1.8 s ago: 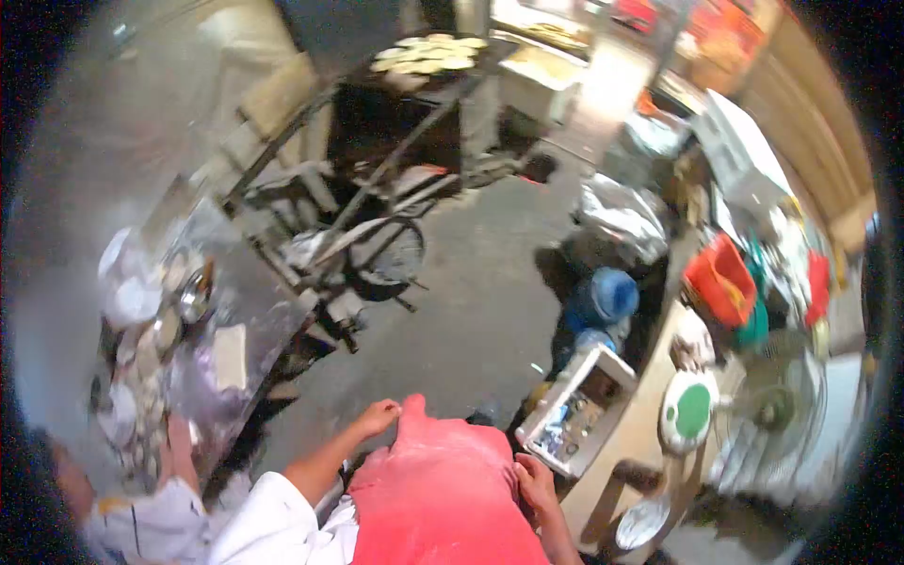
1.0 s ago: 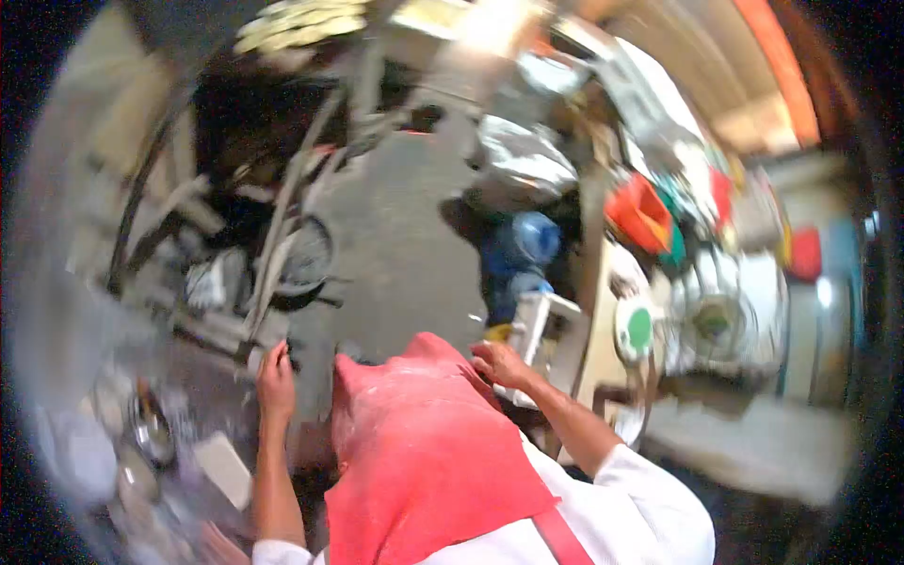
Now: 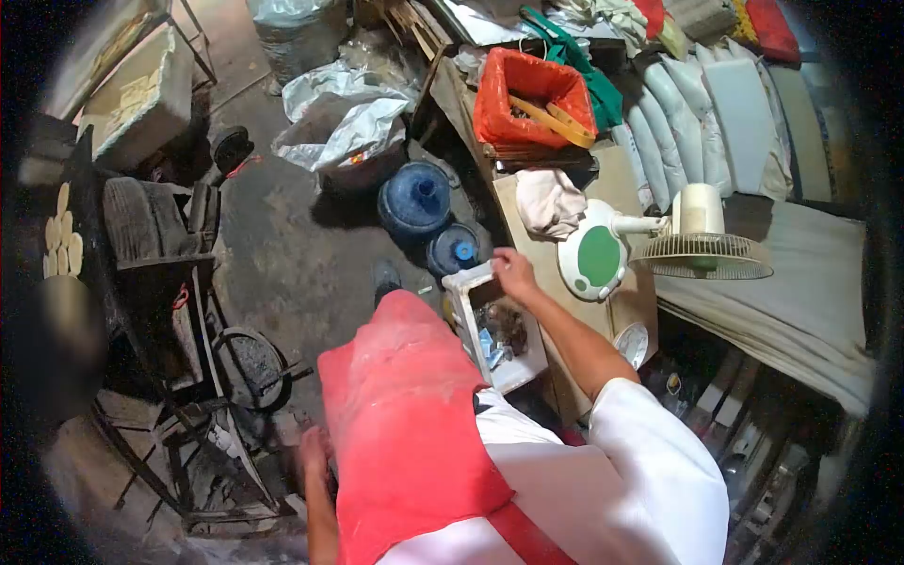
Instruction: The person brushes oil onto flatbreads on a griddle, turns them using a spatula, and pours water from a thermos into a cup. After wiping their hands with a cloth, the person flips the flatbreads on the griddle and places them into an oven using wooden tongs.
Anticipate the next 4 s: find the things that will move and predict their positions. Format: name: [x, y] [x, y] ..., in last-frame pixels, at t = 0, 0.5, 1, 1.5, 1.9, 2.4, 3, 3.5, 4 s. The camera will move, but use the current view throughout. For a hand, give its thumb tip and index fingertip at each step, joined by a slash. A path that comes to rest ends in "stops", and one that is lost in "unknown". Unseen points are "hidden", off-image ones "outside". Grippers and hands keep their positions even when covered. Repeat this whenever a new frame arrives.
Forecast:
long slotted metal spatula: [544, 164] [528, 164] [488, 161] [463, 177] [459, 175] [351, 211] [96, 313] [82, 273] [98, 271]
left hand: [314, 428]/[317, 426] [309, 412]/[312, 412] [309, 385]/[311, 386] [322, 308]/[325, 299] [309, 355]/[314, 350] [299, 292]/[315, 291] [105, 309]/[108, 304] [63, 306]/[61, 304] [72, 319]/[72, 312]
right hand: [495, 260]/[499, 249] [505, 174]/[509, 165] [478, 175]/[487, 164] [475, 172]/[475, 170] [476, 192]/[471, 163] [344, 214]/[333, 208] [132, 270]/[139, 278] [94, 263]/[94, 260] [90, 275]/[97, 278]

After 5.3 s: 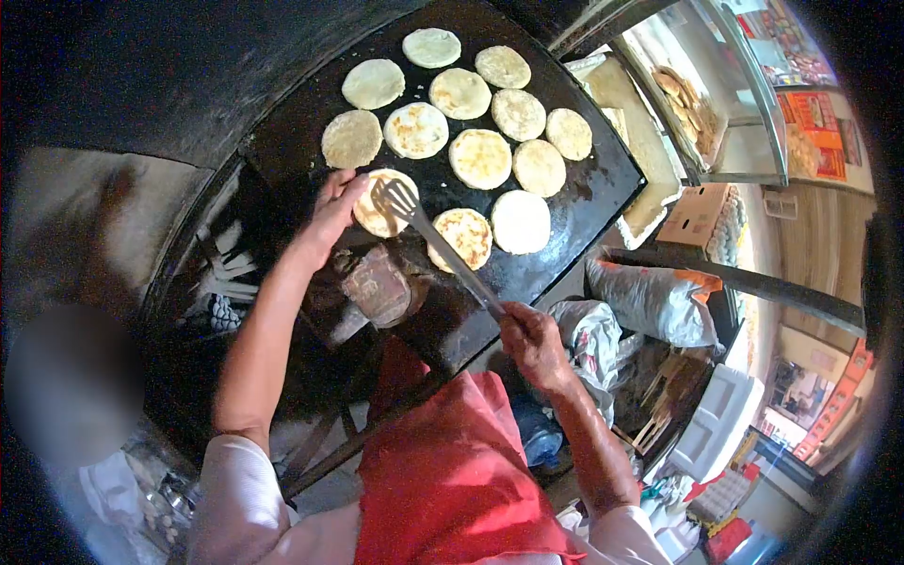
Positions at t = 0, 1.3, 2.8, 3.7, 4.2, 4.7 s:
long slotted metal spatula: [449, 254] [405, 194] [399, 108] [472, 70] [570, 124] [598, 144]
round flatbread: [431, 48] [431, 48] [431, 48] [413, 49] stops
round flatbread: [503, 66] [503, 66] [503, 66] [503, 66] [503, 68] [481, 55]
left hand: [357, 171]/[369, 172] [319, 116]/[314, 103] [322, 39]/[339, 55] [399, 7]/[398, 19] [490, 34]/[479, 37] [479, 24]/[456, 21]
right hand: [507, 319]/[496, 318] [445, 251]/[440, 246] [452, 164]/[445, 154] [527, 122]/[516, 117] [599, 169]/[592, 173] [620, 194]/[613, 195]

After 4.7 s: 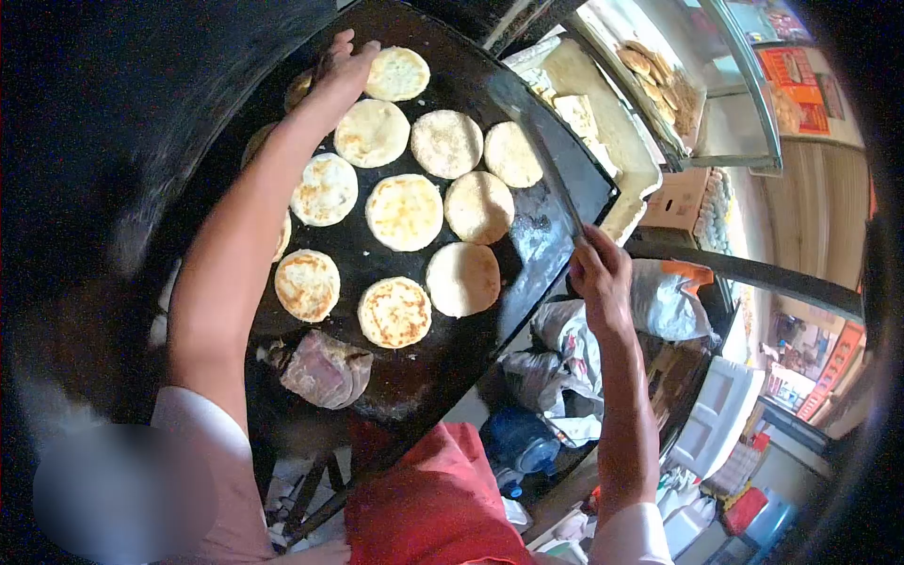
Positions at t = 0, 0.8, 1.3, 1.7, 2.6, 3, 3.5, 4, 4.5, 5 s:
long slotted metal spatula: [548, 172] [563, 198] [523, 214] [561, 246] [501, 314] [479, 222] [485, 187] [430, 199] [448, 241] [455, 244]
round flatbread: [513, 154] [492, 108] [485, 94] stops
left hand: [377, 39]/[356, 40] [500, 70]/[478, 64] [444, 122]/[422, 108] [426, 104]/[411, 90] [339, 199]/[346, 185] [357, 163]/[359, 160] [319, 135]/[322, 125] [367, 112]/[348, 89] [291, 163]/[284, 148] [277, 162]/[276, 153]
right hand: [580, 238]/[572, 237] [589, 274]/[578, 272] [560, 274]/[548, 278] [592, 326]/[581, 317] [540, 393]/[534, 381] [537, 313]/[528, 293] [548, 244]/[543, 249] [463, 261]/[453, 257] [520, 306]/[509, 298] [529, 319]/[517, 303]

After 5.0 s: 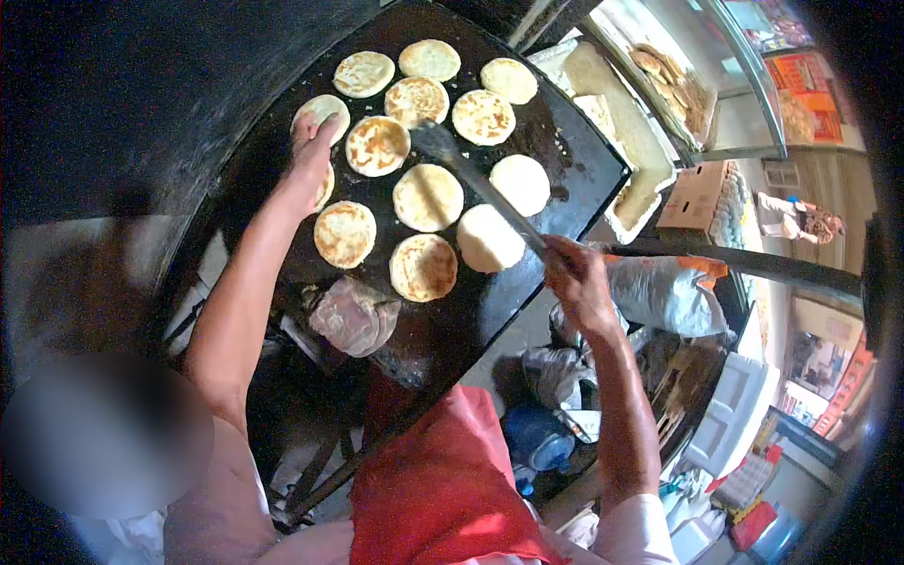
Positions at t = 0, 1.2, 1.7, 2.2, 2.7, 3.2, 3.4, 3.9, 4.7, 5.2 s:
long slotted metal spatula: [483, 191] [566, 281] [549, 320] [517, 341] [503, 335] [504, 416] [492, 432] [425, 506] [486, 437] [484, 444]
left hand: [333, 116]/[328, 114] [414, 179]/[412, 160] [411, 142]/[402, 114] [450, 411]/[448, 399] [438, 507]/[431, 494] [430, 536]/[423, 533] [406, 542]/[401, 541] [372, 544]/[371, 541] [398, 530]/[395, 525] [348, 538]/[349, 531]
right hand: [549, 259]/[538, 247] [596, 347]/[595, 336] [574, 389]/[572, 377] [562, 400]/[560, 388] [540, 372]/[535, 362] [531, 425]/[533, 419] [533, 443]/[537, 438] [458, 521]/[465, 519] [516, 450]/[519, 451] [513, 465]/[516, 461]

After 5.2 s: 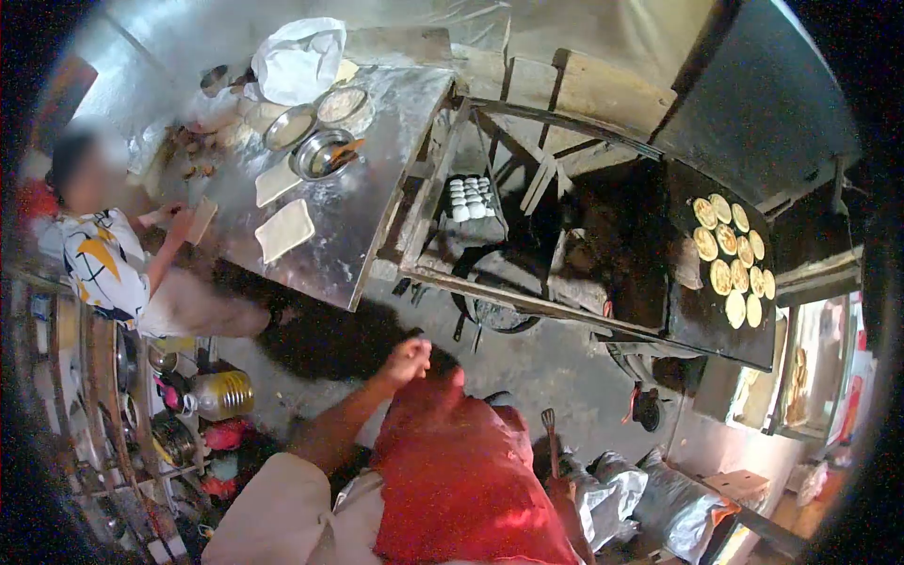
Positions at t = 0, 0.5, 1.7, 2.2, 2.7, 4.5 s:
long slotted metal spatula: [552, 445] [499, 403] [487, 362] [508, 387] [493, 399] [500, 517]
steel oil bowl with brush: [325, 153] [327, 156] [355, 95] stops
rectangular dough sheet: [284, 230] [284, 230] [284, 230] [290, 223] [324, 135] hidden
left hand: [424, 349]/[424, 349] [315, 180]/[323, 184] [255, 238]/[254, 238] [278, 227]/[275, 225] [305, 156]/[304, 155] [442, 353]/[436, 352]
right hand: [545, 483]/[547, 484] [493, 444]/[494, 447] [480, 403]/[478, 404] [497, 431]/[499, 437] [478, 435]/[476, 438] [478, 529]/[468, 528]

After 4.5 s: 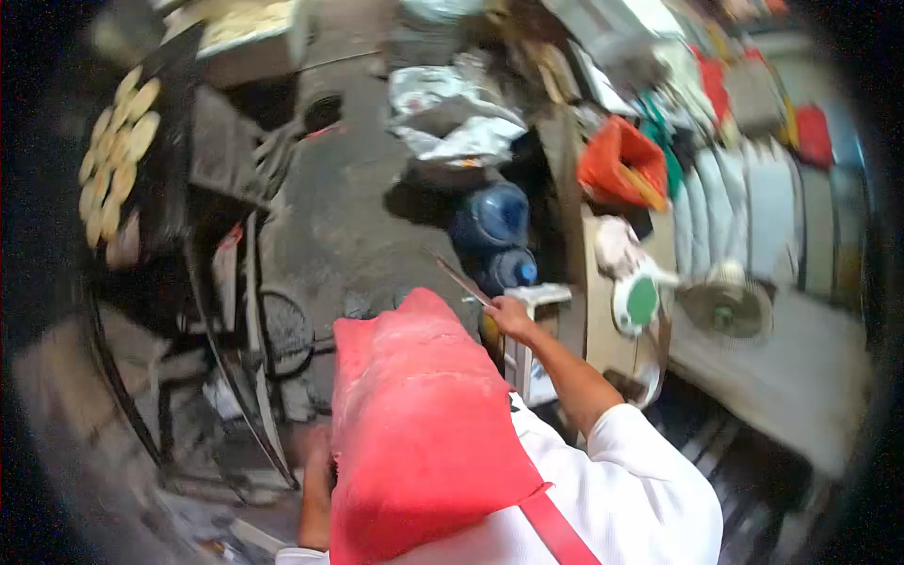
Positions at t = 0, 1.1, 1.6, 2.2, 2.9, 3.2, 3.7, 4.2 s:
long slotted metal spatula: [465, 282] [617, 225] [617, 225] [617, 225] hidden hidden hidden hidden
white wiping cloth: hidden [592, 122] [580, 121] [455, 184] [362, 336] [330, 360] [339, 359] [310, 456]
left hand: [325, 426]/[328, 429] [387, 303]/[380, 302] [397, 349]/[386, 349] [393, 278]/[393, 276] [347, 371]/[390, 332] [323, 413]/[285, 319] [314, 360]/[315, 317] [191, 282]/[263, 195]
right hand: [485, 309]/[491, 314] [574, 243]/[568, 246] [588, 126]/[585, 113] [489, 225]/[480, 220] [385, 327]/[386, 299] [309, 345]/[305, 325] [345, 436]/[341, 345] [307, 463]/[298, 458]

